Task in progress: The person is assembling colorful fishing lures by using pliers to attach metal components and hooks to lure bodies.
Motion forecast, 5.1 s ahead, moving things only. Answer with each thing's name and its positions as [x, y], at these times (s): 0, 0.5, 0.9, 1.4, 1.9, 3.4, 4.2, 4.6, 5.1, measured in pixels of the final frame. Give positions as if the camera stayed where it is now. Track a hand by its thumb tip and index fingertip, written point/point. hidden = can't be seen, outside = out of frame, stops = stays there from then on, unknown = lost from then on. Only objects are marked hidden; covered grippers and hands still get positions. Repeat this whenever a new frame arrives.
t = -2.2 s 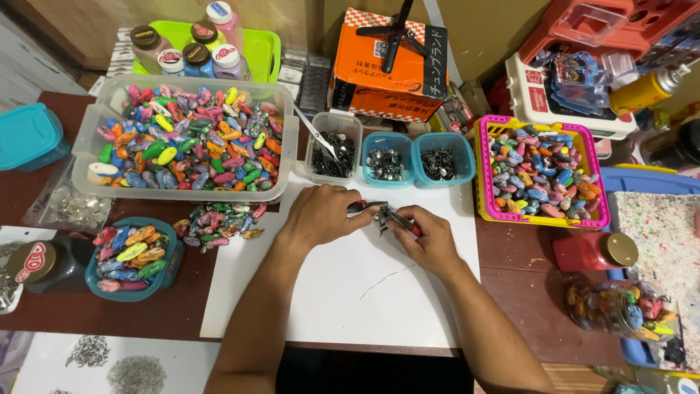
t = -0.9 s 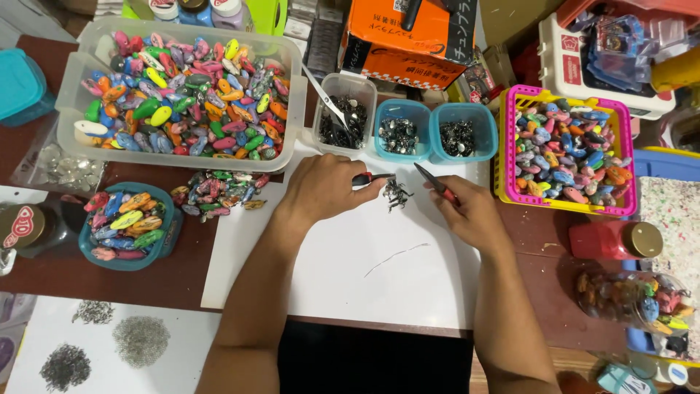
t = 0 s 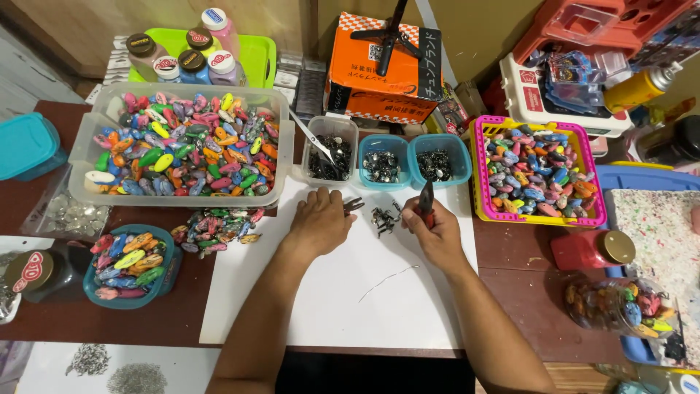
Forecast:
red-handled needle-nose pliers: [427, 207] [428, 203] [429, 205] [433, 206] [431, 208] [421, 210] [418, 206] [415, 206] [410, 207]
pliers with curved red and black handles: [347, 207] [343, 208] [310, 217] stops
left hand: [351, 216]/[336, 208] [348, 215]/[332, 201] [392, 216]/[395, 212] [394, 217]/[396, 216] [392, 215]/[393, 212] [388, 213]/[388, 211] [385, 204]/[382, 203] stops
right hand: [405, 211]/[403, 215] [404, 214]/[405, 217] [405, 217]/[404, 218] [405, 221]/[405, 222] [404, 223]/[405, 222] [394, 229]/[399, 221] [397, 225]/[396, 218] stops

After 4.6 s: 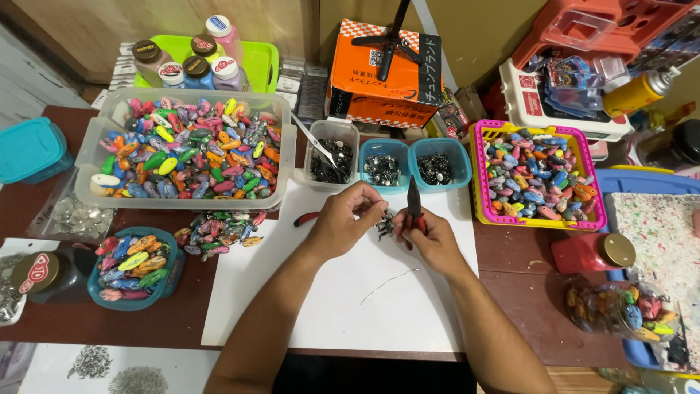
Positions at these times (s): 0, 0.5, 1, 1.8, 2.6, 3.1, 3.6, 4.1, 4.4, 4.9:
small metal ring and swivel assembly: [387, 210] [386, 209] [386, 209] [387, 214] [386, 210] [382, 210] [386, 215] [392, 220] [392, 224] [382, 199]
left hand: [385, 205]/[382, 204] [383, 205]/[381, 204] [381, 204]/[378, 203] [382, 206]/[380, 205] [381, 203]/[380, 201] [378, 200]/[378, 199] [379, 205]/[381, 204] [386, 211]/[386, 211] [388, 230]/[386, 225] [374, 210]/[371, 203]
right hand: [403, 231]/[394, 221] [401, 228]/[391, 216] [400, 226]/[390, 213] [400, 225]/[391, 213] [401, 224]/[391, 211] [400, 227]/[391, 214] [401, 226]/[395, 216] [397, 225]/[397, 219] [400, 227]/[399, 226] [411, 208]/[401, 189]

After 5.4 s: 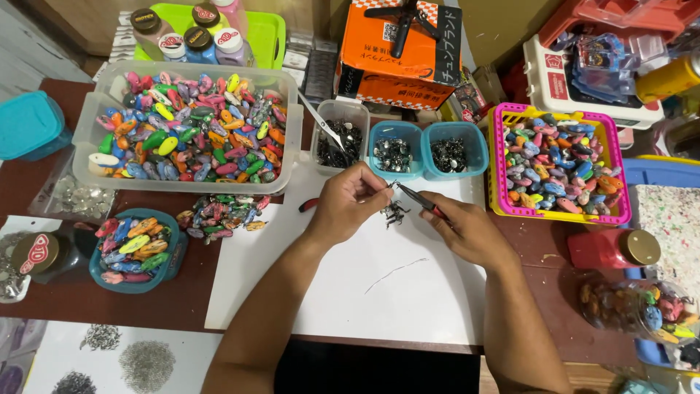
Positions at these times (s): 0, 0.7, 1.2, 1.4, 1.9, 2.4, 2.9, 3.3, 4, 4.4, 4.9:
red-handled needle-nose pliers: [424, 204] [428, 207] [427, 210] [424, 210] [420, 207] [438, 184] [432, 194] [428, 199] [438, 197] [443, 194] [443, 192]
small metal ring and swivel assembly: [393, 185] [395, 189] [391, 193] [390, 192] [386, 188] [411, 194] [404, 198] [402, 198] [408, 199] stops
left hand: [388, 195]/[381, 189] [391, 199]/[384, 195] [391, 201]/[401, 185] [390, 200]/[402, 185] [385, 195]/[396, 181] [403, 202]/[405, 188] [399, 194]/[403, 187] [399, 193]/[401, 185] [403, 195]/[406, 190] stops
right hand: [424, 214]/[412, 194] [428, 216]/[415, 202] [428, 220]/[415, 209] [426, 224]/[417, 213] [421, 218]/[420, 213] [419, 198]/[418, 182] [409, 202]/[410, 199] [405, 203]/[407, 199] [414, 206]/[412, 195] [417, 203]/[415, 190] [414, 204]/[415, 190]

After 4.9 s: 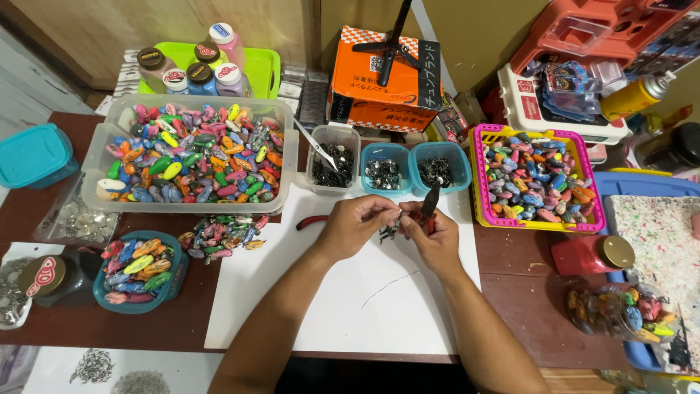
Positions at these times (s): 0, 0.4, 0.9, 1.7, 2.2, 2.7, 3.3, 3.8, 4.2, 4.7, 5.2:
red-handled needle-nose pliers: [430, 208] [431, 212] [430, 213] [423, 212] [423, 212] [422, 215] [423, 216] [423, 216] [422, 217] [421, 218] [415, 217]
small metal ring and swivel assembly: [400, 214] [399, 215] [379, 207] [379, 207] [394, 212] [395, 212] [378, 205] [372, 202] [373, 205] [372, 207] [377, 214]
left hand: [396, 213]/[398, 209] [392, 212]/[395, 207] [376, 201]/[374, 184] [378, 204]/[376, 187] [391, 209]/[392, 198] [391, 205]/[393, 203] [375, 194]/[377, 190] [370, 193]/[372, 190] [370, 196]/[372, 192] [371, 197]/[372, 196] [372, 205]/[373, 201]
right hand: [404, 219]/[404, 206] [403, 221]/[406, 210] [400, 222]/[408, 217] [397, 221]/[403, 215] [400, 218]/[400, 216] [399, 218]/[400, 215] [397, 222]/[400, 216] [396, 222]/[399, 217] [395, 224]/[398, 219] stops

